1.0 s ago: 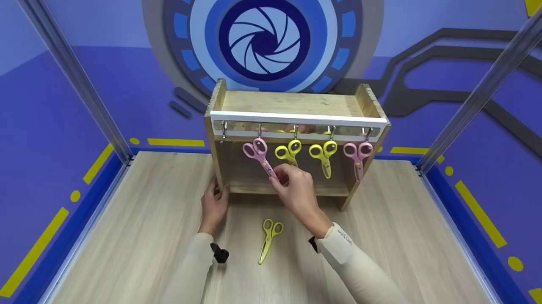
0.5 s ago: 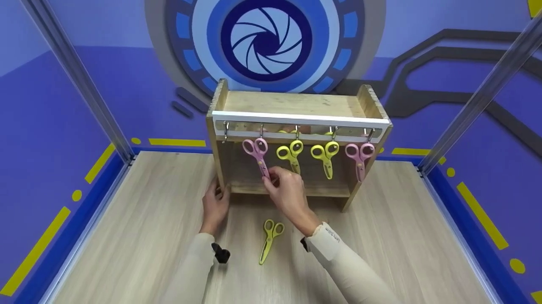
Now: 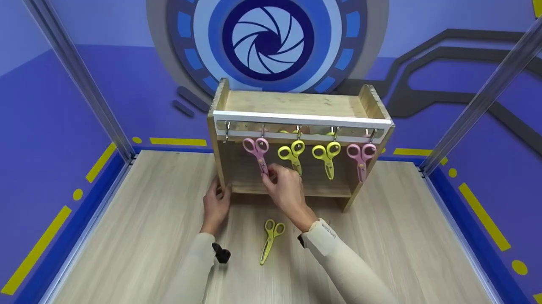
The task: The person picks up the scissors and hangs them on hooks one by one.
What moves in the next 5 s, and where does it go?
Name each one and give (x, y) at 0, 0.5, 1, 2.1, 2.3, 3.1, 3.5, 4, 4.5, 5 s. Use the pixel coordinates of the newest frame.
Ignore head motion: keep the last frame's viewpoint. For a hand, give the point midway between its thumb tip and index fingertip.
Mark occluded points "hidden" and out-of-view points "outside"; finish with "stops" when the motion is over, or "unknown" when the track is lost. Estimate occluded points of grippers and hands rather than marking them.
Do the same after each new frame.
right hand: (266, 177) (267, 178) (273, 194) (263, 249) (263, 251) (272, 255) (286, 249) stops

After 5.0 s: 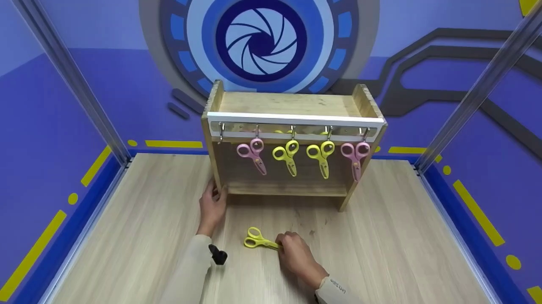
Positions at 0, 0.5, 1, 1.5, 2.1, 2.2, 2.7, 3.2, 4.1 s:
yellow craft scissors: (262, 241) (262, 230) (254, 197) (233, 167) (227, 160) (227, 160) (225, 158) stops
right hand: (282, 248) (284, 238) (278, 206) (255, 183) (247, 179) (247, 179) (243, 183) (241, 181) (236, 178)

